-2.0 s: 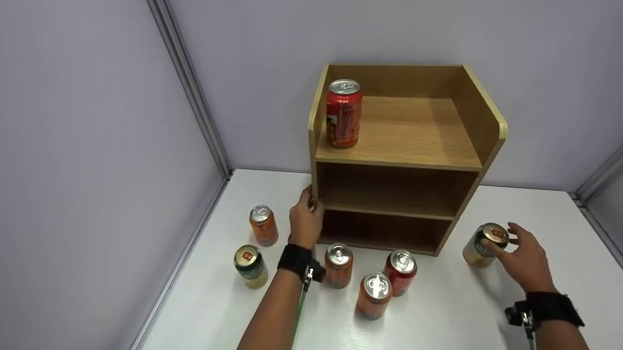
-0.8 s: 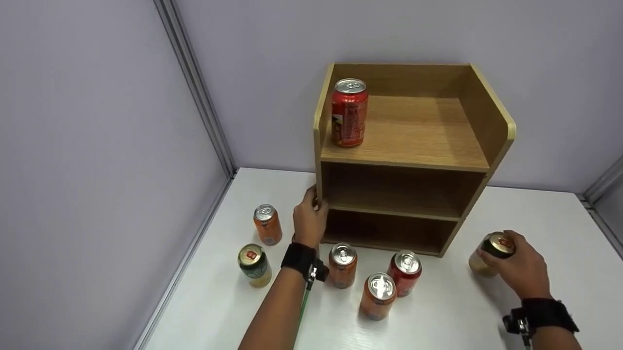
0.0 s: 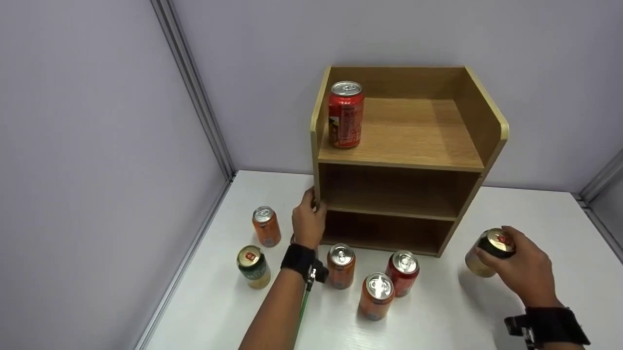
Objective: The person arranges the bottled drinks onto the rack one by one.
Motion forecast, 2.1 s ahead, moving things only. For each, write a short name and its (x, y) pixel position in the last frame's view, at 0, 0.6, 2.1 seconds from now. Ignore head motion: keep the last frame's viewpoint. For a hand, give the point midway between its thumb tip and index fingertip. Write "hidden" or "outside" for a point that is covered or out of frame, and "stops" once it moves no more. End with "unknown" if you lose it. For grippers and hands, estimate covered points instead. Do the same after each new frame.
green and gold drink can: (490, 252) (491, 240) (471, 193)
right hand: (488, 237) (491, 225) (469, 177)

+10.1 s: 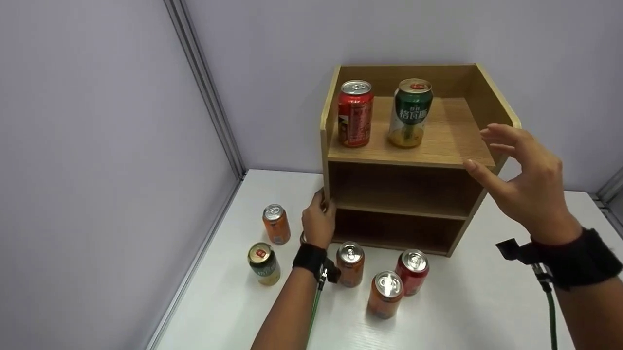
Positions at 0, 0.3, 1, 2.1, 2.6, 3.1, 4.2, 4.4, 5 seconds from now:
right hand: (475, 146) (483, 158) (465, 203) (442, 238) (419, 254) (410, 259) (401, 259) stops

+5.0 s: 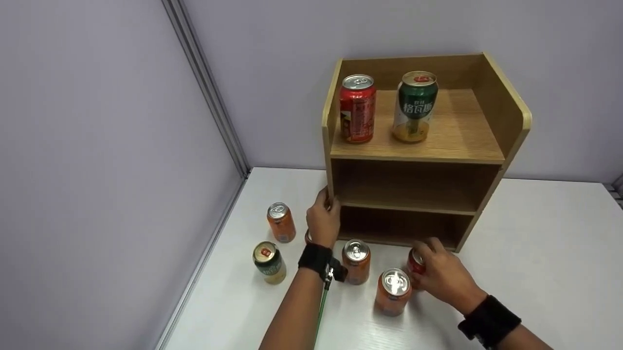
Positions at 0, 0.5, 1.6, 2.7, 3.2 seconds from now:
red cola can: (416, 267) (431, 257) (462, 211) (493, 142) (494, 97)
right hand: (410, 256) (421, 247) (453, 198) (481, 123) (481, 78)

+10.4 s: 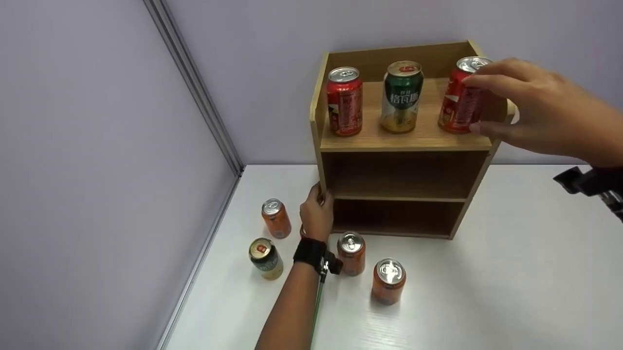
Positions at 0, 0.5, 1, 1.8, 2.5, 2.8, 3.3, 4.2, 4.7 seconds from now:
right hand: (468, 105) (464, 137) (445, 184) (417, 228) (399, 260) (394, 265) (387, 272) (380, 276) (379, 276)

